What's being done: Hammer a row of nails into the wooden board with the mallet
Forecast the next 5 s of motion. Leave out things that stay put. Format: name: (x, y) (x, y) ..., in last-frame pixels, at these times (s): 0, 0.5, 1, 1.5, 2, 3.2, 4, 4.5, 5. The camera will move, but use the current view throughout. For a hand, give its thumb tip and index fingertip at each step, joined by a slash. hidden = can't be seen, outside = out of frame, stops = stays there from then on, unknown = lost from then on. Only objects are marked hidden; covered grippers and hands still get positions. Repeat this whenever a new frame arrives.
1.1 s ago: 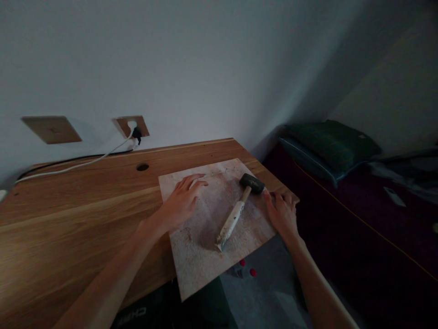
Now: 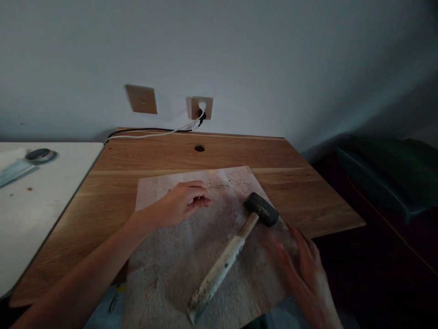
left hand: (208, 199)/(205, 209) (213, 201)/(199, 206) (211, 200)/(214, 199) (212, 202)/(213, 188) (209, 188)/(214, 185) (238, 235)/(244, 193) (150, 191)/(205, 187) (150, 203)/(198, 200) (148, 204)/(197, 198)
right hand: (279, 246)/(285, 226) (249, 219)/(241, 212) (228, 198)/(223, 187) (242, 188)/(227, 184) (226, 195)/(216, 195) (279, 194)/(232, 188) (187, 232)/(184, 189) (182, 264)/(177, 208) (200, 249)/(202, 197)

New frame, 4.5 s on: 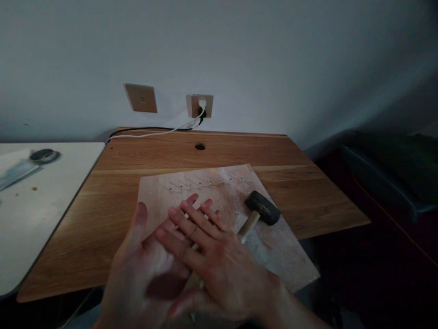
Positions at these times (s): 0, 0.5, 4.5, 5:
left hand: (150, 201)/(198, 198) (149, 203)/(197, 196) (285, 280)/(296, 184) (257, 276)/(278, 215)
right hand: (182, 261)/(178, 206) (200, 246)/(203, 195) (237, 179)/(203, 162) unknown

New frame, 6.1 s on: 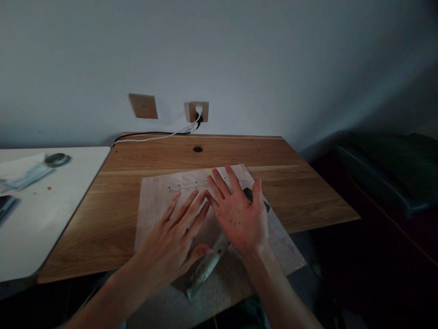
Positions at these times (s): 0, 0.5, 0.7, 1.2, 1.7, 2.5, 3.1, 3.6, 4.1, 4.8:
left hand: (218, 254)/(222, 210) (233, 296)/(237, 228) (228, 272)/(226, 214) (235, 287)/(234, 220) (235, 275)/(234, 212) (226, 233)/(225, 191) (244, 300)/(252, 231) (229, 271)/(231, 216) (222, 267)/(220, 213) (243, 303)/(228, 220)
right hand: (262, 176)/(226, 163) (258, 176)/(225, 163) (257, 178)/(228, 164) (260, 178)/(233, 163) (256, 179)/(227, 165) (248, 183)/(213, 176) (252, 182)/(221, 172) (254, 180)/(225, 170) (258, 179)/(229, 168) (257, 185)/(237, 165)

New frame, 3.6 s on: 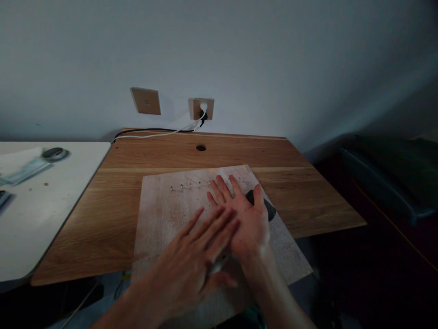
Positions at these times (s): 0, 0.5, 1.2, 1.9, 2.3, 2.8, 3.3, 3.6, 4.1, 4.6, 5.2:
left hand: (234, 278)/(238, 221) (226, 274)/(225, 217) (252, 319)/(237, 227) unknown
right hand: (261, 182)/(229, 171) (265, 181)/(234, 169) (267, 189)/(245, 166) (254, 183)/(231, 162) (279, 179)/(247, 154) (287, 185)/(255, 158) (288, 189)/(253, 162) (290, 188)/(254, 161) (277, 188)/(249, 166) (286, 189)/(247, 165) (270, 186)/(236, 169)

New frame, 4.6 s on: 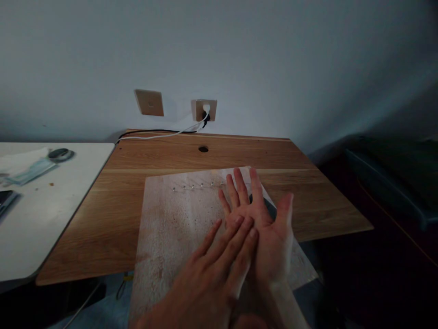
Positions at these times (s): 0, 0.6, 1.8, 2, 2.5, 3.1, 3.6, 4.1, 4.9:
left hand: (267, 321)/(255, 231) (242, 278)/(234, 214) (246, 296)/(244, 226) (242, 275)/(234, 214) (253, 300)/(251, 224) (237, 269)/(234, 206) (247, 281)/(241, 210) (236, 286)/(234, 210) (223, 262)/(220, 207)
right hand: (290, 191)/(250, 166) (274, 188)/(239, 170) (267, 183)/(234, 172) (274, 184)/(240, 170) (270, 186)/(236, 171) (271, 190)/(234, 175) (277, 196)/(234, 179) (273, 200)/(228, 184) (273, 202)/(229, 184)

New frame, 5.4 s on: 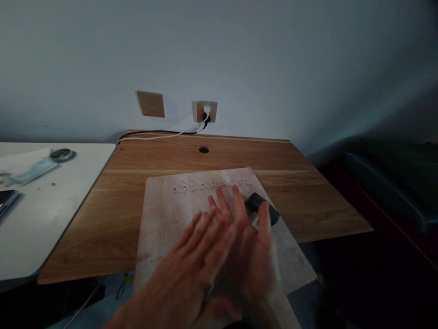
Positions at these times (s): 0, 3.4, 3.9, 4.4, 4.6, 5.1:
left hand: (236, 298)/(231, 225) (166, 189)/(202, 151) (270, 298)/(236, 176) (219, 237)/(215, 167) (199, 218)/(202, 165) (238, 265)/(241, 208)
right hand: (267, 201)/(232, 184) (221, 202)/(203, 156) unknown

